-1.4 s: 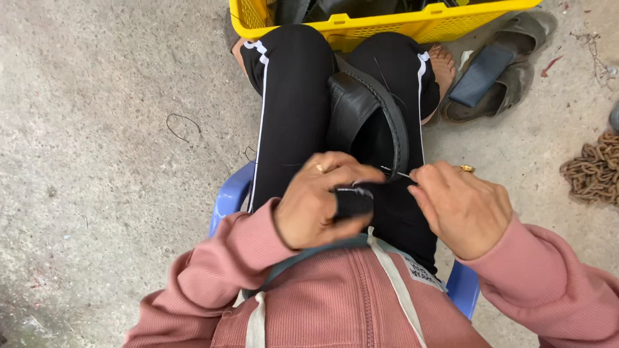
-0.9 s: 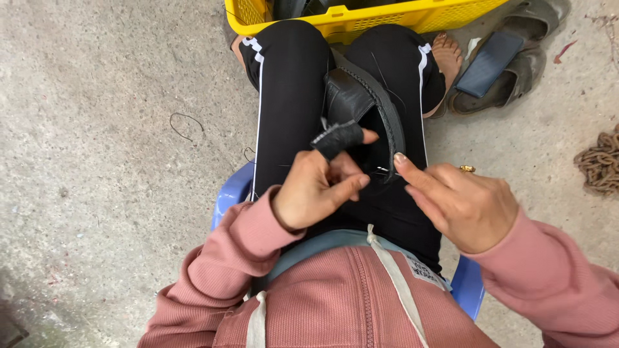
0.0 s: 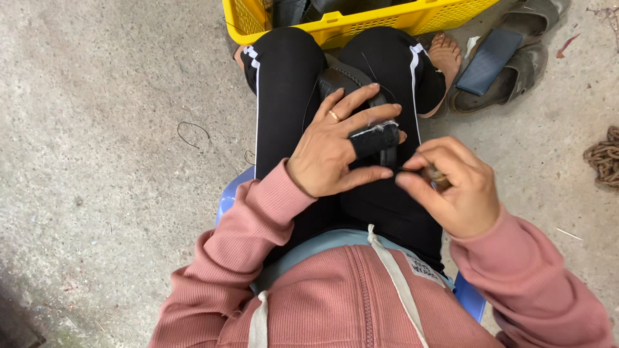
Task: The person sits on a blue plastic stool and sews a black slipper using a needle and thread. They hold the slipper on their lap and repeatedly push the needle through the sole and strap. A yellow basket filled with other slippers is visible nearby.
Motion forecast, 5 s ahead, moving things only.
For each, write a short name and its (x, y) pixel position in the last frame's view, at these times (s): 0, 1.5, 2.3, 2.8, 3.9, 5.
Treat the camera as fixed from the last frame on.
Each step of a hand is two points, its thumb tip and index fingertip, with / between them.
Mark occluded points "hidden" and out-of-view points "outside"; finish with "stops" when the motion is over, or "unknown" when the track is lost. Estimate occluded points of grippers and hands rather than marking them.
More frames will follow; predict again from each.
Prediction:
black slipper: (360, 108) (355, 112) (356, 112) (352, 120) stops
sewing awl with wooden handle: (435, 176) hidden (487, 171) (392, 133) (421, 183) (398, 178)
black thread: (399, 171) (488, 132) (354, 150) (252, 158) (356, 176) (300, 176)
left hand: (391, 173)/(403, 133) (357, 185)/(362, 132) (254, 41)/(294, 50) (33, 132)/(51, 130) (382, 198)/(376, 127) (210, 156)/(195, 146)
right hand: (399, 173)/(410, 168) outside/(618, 115) (457, 172)/(457, 195) (363, 134)/(360, 98) (419, 193)/(396, 171) (401, 185)/(389, 158)

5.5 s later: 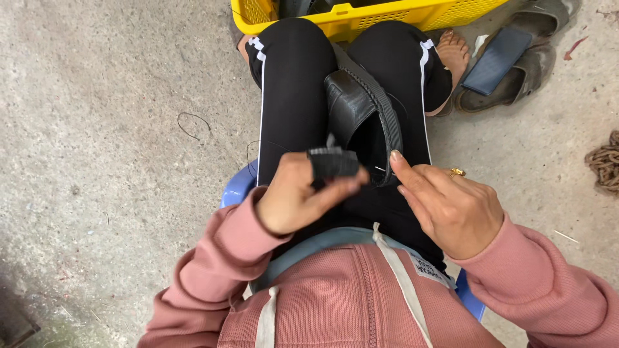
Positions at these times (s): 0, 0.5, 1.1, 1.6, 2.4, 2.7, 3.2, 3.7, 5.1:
black slipper: (366, 114) (369, 110) (367, 114) (370, 119) (365, 109) (365, 111) (361, 121) (357, 126) (362, 121)
sewing awl with wooden handle: (408, 178) (449, 192) (442, 189) (556, 177) (455, 208) (535, 121) (420, 165) (415, 202) (407, 195)
black thread: (368, 174) (405, 176) (372, 165) (434, 164) (349, 153) (403, 171) (325, 173) (332, 181) (368, 185)
left hand: (358, 183)/(365, 176) (380, 173)/(400, 151) (354, 170)/(343, 148) (359, 190)/(376, 169) (234, 57)/(266, 71) (393, 201)/(351, 200) (194, 171)/(207, 139) (246, 156)/(231, 127) (357, 190)/(362, 178)
right hand: (406, 182)/(393, 159) (478, 211)/(421, 178) (409, 188)/(423, 184) (519, 167)/(537, 123) (469, 160)/(466, 190) (510, 97)/(475, 106) (382, 178)/(397, 117) (422, 215)/(395, 191) (400, 200)/(400, 175)

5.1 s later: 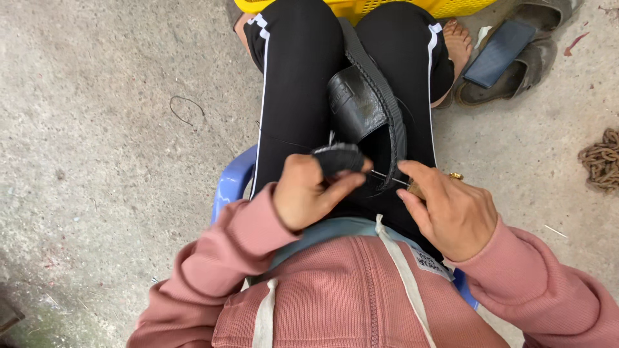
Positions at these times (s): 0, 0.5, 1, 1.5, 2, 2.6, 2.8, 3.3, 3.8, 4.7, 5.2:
sewing awl with wooden handle: (411, 186) (546, 234) (463, 207) (531, 208) (453, 197) (489, 172) (428, 188) (430, 189) (413, 185) (555, 232) (485, 206)
black thread: (371, 174) (443, 196) (366, 173) (422, 172) (360, 161) (408, 153) (299, 146) (363, 181) (376, 177) (454, 189) (358, 166)
left hand: (362, 179)/(367, 167) (385, 179)/(405, 159) (329, 159)/(330, 158) (369, 197)/(388, 186) (281, 98)/(312, 84) (394, 202)/(352, 196) (201, 99)/(204, 93) (389, 198)/(392, 130) (370, 180)/(361, 159) (387, 182)/(410, 157) (280, 117)/(252, 119)
right hand: (403, 191)/(405, 165) (538, 245)/(509, 196) (408, 216)/(433, 189) (493, 197)/(503, 158) (415, 190)/(420, 187) (450, 174)/(462, 152) (434, 205)/(415, 174) (436, 200)/(408, 175) (402, 195)/(413, 179) (538, 229)/(503, 181) (451, 197)/(467, 195)

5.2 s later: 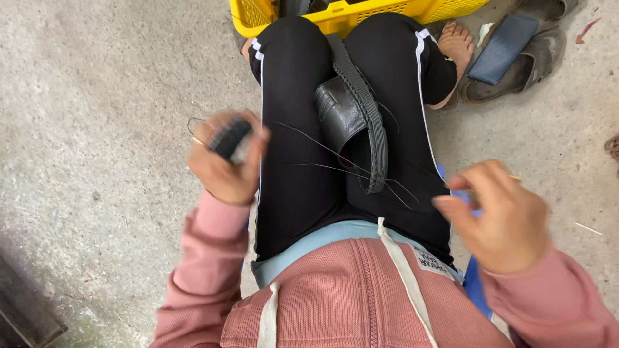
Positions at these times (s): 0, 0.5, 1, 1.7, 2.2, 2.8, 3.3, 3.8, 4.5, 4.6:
sewing awl with wooden handle: (474, 200) (422, 226) (448, 188) (498, 156) (397, 165) (473, 188) (410, 198) (412, 198) (400, 195) (406, 194)
black thread: (343, 168) (346, 159) (356, 170) (360, 175) (305, 169) (300, 169) (346, 189) stops
left hand: (263, 128)/(239, 132) (382, 261)/(392, 243) (314, 151)/(341, 137) (376, 166)/(367, 110) (230, 145)/(201, 126) (231, 144)/(241, 145) (360, 206)/(359, 152) (377, 208)/(380, 148) (371, 210)/(372, 150) (352, 213)/(329, 194)
right hand: (439, 194)/(456, 191) (397, 225)/(360, 212) (414, 185)/(405, 180) (475, 134)/(457, 153) (370, 165)/(390, 152) (453, 184)/(450, 164) (410, 213)/(390, 186) (411, 213)/(393, 184) (390, 200)/(395, 187) (395, 205)/(397, 188)

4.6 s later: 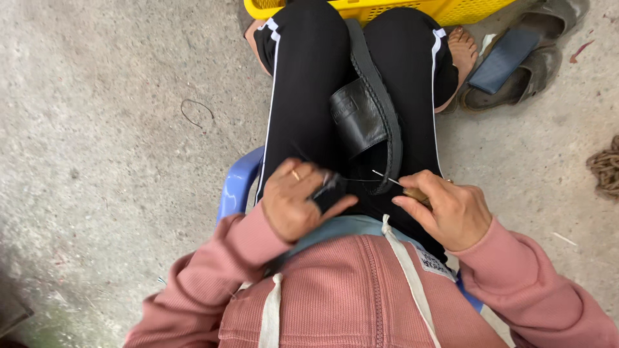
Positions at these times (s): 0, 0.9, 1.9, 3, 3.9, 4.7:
sewing awl with wooden handle: (411, 190) (413, 187) (423, 201) (449, 195) (421, 188) (432, 188)
black thread: (358, 180) (378, 179) (355, 163) (354, 157) (314, 159) (290, 155)
left hand: (361, 205)/(339, 184) (370, 187)/(377, 146) (382, 227)/(371, 226) (283, 108)/(313, 96) (207, 112)/(179, 100) (384, 198)/(392, 142)
right hand: (400, 201)/(403, 184) (406, 199)/(398, 170) (397, 198)/(389, 202) (415, 189)/(420, 194) (425, 201)/(404, 173) (430, 202)/(403, 171)

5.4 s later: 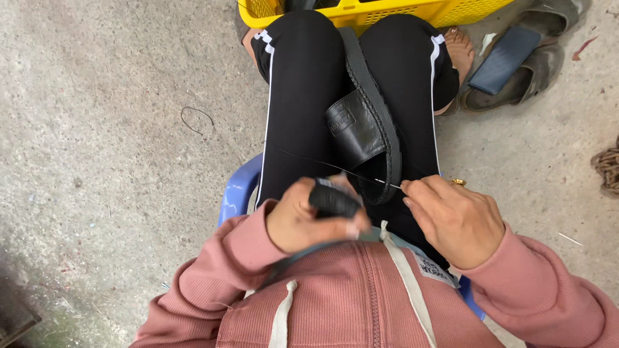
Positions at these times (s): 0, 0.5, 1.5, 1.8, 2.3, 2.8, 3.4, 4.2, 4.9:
sewing awl with wooden handle: (408, 191) (427, 198) (428, 202) (527, 195) (439, 209) (447, 204) (446, 200) (443, 192) (448, 194)
black thread: (339, 168) (377, 182) (377, 204) (439, 168) (399, 195) (398, 195) (400, 191) (394, 185) (359, 185)
left hand: (362, 237)/(365, 227) (370, 198)/(379, 152) (375, 228)/(366, 225) (367, 193)/(371, 181) (372, 196)/(370, 170) (386, 205)/(371, 171) (384, 192)/(373, 169) (378, 185)/(366, 187) (256, 146)/(268, 157)
right hand: (408, 199)/(410, 197) (435, 204)/(401, 175) (406, 200)/(388, 194) (500, 187)/(506, 148) (407, 198)/(405, 200) (413, 197)/(435, 209) (412, 191)/(439, 207) (409, 180)/(436, 199) (411, 184)/(419, 198)

